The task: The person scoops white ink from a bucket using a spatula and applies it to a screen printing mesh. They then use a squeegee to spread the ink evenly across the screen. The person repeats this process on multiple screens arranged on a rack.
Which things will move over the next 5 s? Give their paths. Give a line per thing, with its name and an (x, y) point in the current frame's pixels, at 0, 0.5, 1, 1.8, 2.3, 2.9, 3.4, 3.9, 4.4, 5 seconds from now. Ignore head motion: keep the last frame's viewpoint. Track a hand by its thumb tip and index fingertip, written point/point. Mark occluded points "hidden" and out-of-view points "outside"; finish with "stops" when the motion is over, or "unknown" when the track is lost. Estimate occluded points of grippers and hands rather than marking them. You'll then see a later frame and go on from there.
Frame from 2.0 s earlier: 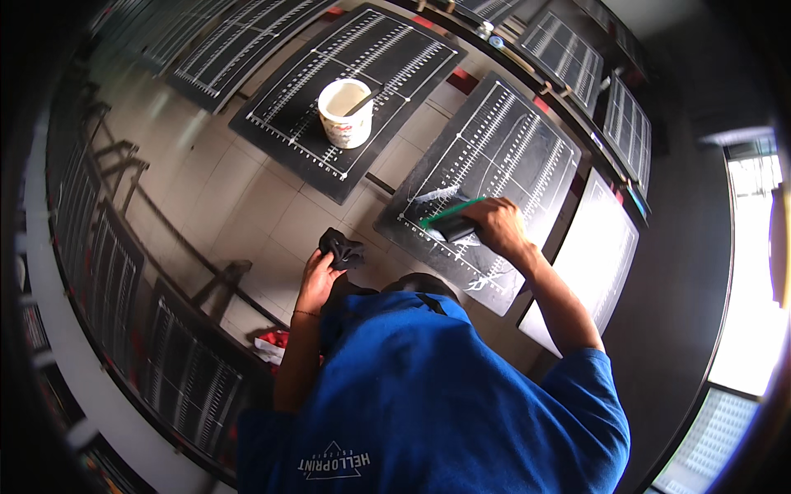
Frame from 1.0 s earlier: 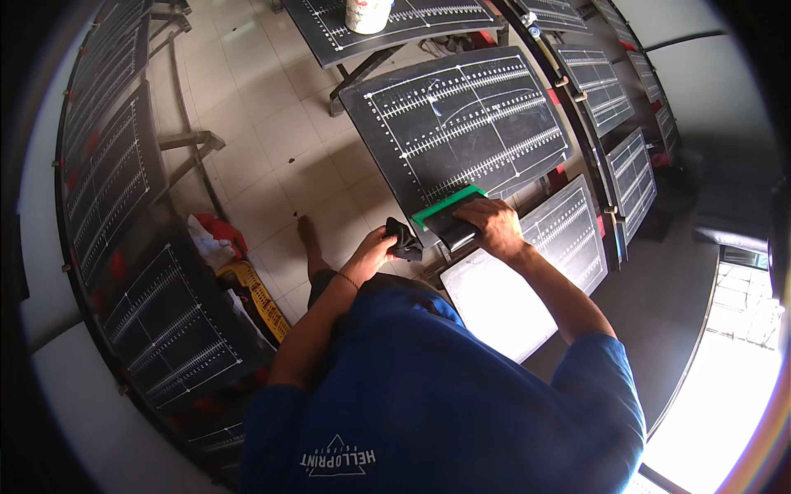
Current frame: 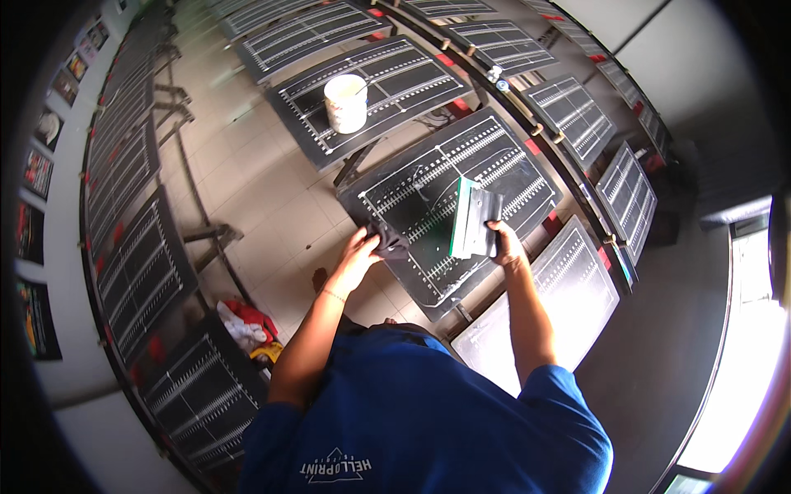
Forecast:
black squeegee with green blade: (476, 221) (420, 133) (362, 88) (416, 50) (390, 90) (408, 73) (516, 142) (487, 150) (414, 172) (418, 174)
black rag: (388, 242) (370, 158) (359, 154) (324, 167) (263, 217) (271, 213) (287, 206) (277, 222) (300, 212) (306, 213)
left hand: (376, 238)/(383, 227) (364, 157)/(374, 154) (350, 153)/(359, 150) (315, 162)/(327, 158) (262, 227)/(264, 215) (265, 226)/(268, 211) (279, 203)/(287, 200) (269, 215)/(275, 215) (290, 208)/(299, 206) (296, 209)/(305, 207)
right hand: (490, 222)/(478, 220) (434, 139)/(427, 137) (366, 85)/(382, 83) (418, 51)/(426, 48) (396, 96)/(394, 88) (418, 76)/(419, 75) (521, 152)/(527, 150) (494, 170)/(496, 167) (419, 195)/(426, 188) (429, 193)/(430, 187)

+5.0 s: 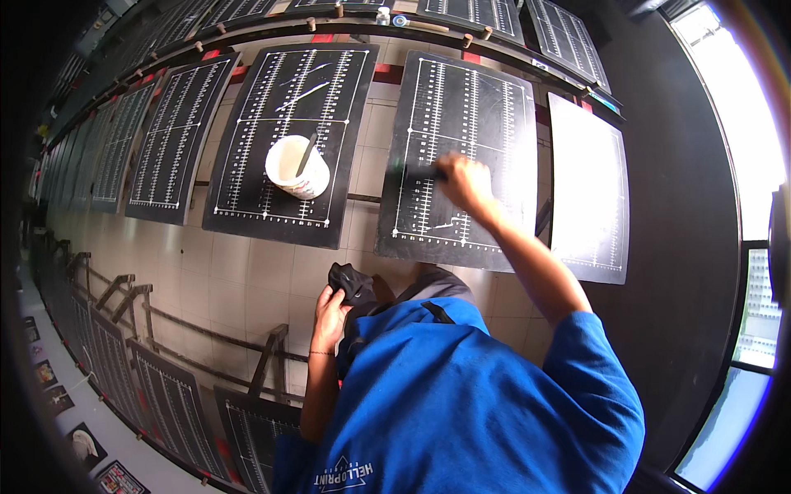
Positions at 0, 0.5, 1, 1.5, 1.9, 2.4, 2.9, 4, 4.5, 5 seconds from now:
black squeegee with green blade: (419, 170) (411, 223) (466, 201) (508, 226) (504, 86) (506, 174) (482, 98) (448, 217) (509, 117) (502, 140)
black rag: (351, 284) (366, 293) (423, 312) (441, 329) (428, 352) (411, 334) (349, 319) (333, 320) (328, 342) (356, 338)
left hand: (341, 290)/(345, 280) (359, 296)/(359, 286) (420, 318)/(415, 312) (435, 327)/(435, 320) (422, 360)/(417, 353) (409, 340)/(396, 334) (350, 323)/(340, 318) (328, 311)/(331, 312) (322, 333)/(324, 333) (350, 334)/(351, 334)
right hand: (444, 180)/(440, 174) (428, 227)/(415, 221) (486, 195)/(469, 195) (526, 218)/(513, 220) (520, 90)/(516, 84) (525, 177)/(520, 169) (503, 109)/(500, 107) (468, 226)/(455, 209) (528, 126)/(523, 118) (524, 148)/(525, 147)

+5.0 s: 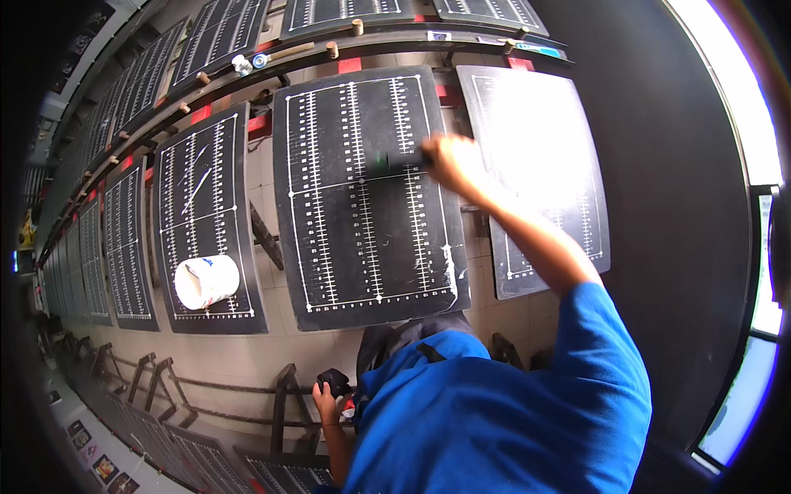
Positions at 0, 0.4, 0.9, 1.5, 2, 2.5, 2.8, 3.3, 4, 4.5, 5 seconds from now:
black squeegee with green blade: (400, 161) (402, 115) (444, 276) (356, 283) (315, 178) (193, 195) (171, 167) (204, 196) (426, 274) (302, 298) (320, 201)
black rag: (332, 383) (322, 406) (295, 335) (272, 333) (255, 364) (270, 396) (268, 396) (265, 390) (244, 347) (257, 345) (233, 362)
left hand: (326, 381)/(328, 380) (311, 404)/(308, 401) (288, 332)/(285, 324) (268, 322)/(269, 312) (248, 358)/(248, 357) (261, 394)/(264, 396) (260, 395)/(263, 395) (258, 387)/(261, 387) (241, 348)/(243, 341) (253, 346)/(255, 340) (228, 360)/(230, 358)
right hand: (431, 160)/(433, 158) (427, 122)/(419, 113) (452, 300)/(454, 278) (362, 293)/(377, 286) (320, 180)/(322, 179) (203, 194)/(200, 190) (179, 165)/(177, 159) (220, 200)/(216, 191) (429, 295)/(444, 284) (300, 320)/(316, 314) (328, 200)/(331, 200)

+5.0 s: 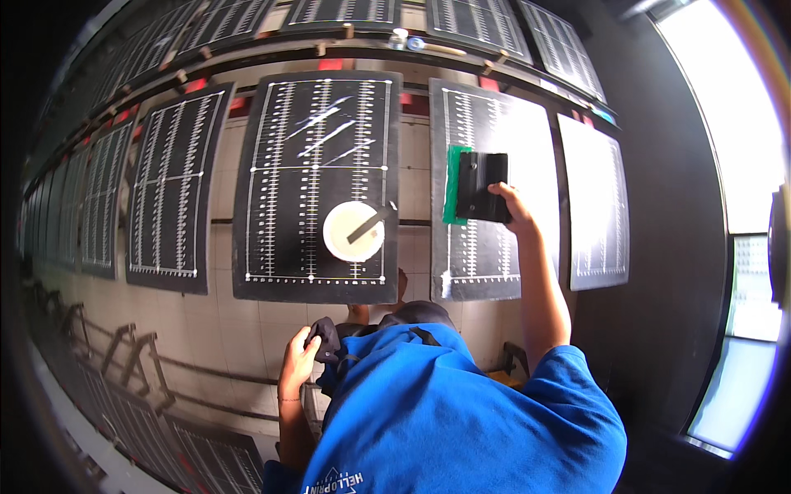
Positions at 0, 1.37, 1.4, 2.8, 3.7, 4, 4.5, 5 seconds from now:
black squeegee with green blade: (477, 186) (455, 135) (466, 145) (465, 291) (503, 285) (553, 273) (569, 260) (588, 265)
black rag: (325, 340) (356, 308) (358, 308) (443, 352) (445, 325) (435, 308) (453, 295) (540, 294)
left hand: (321, 336)/(320, 335) (345, 302)/(344, 290) (349, 300)/(348, 288) (439, 358)/(420, 354) (440, 329)/(425, 324) (430, 310)/(420, 305) (459, 291)/(450, 291) (551, 291)/(545, 293)
right hand: (489, 187)/(485, 188) (466, 152)/(477, 141) (477, 169)/(488, 156) (483, 290)/(472, 288) (521, 280)/(509, 283) (568, 265)/(560, 265) (577, 266)/(577, 255) (601, 275)/(599, 264)

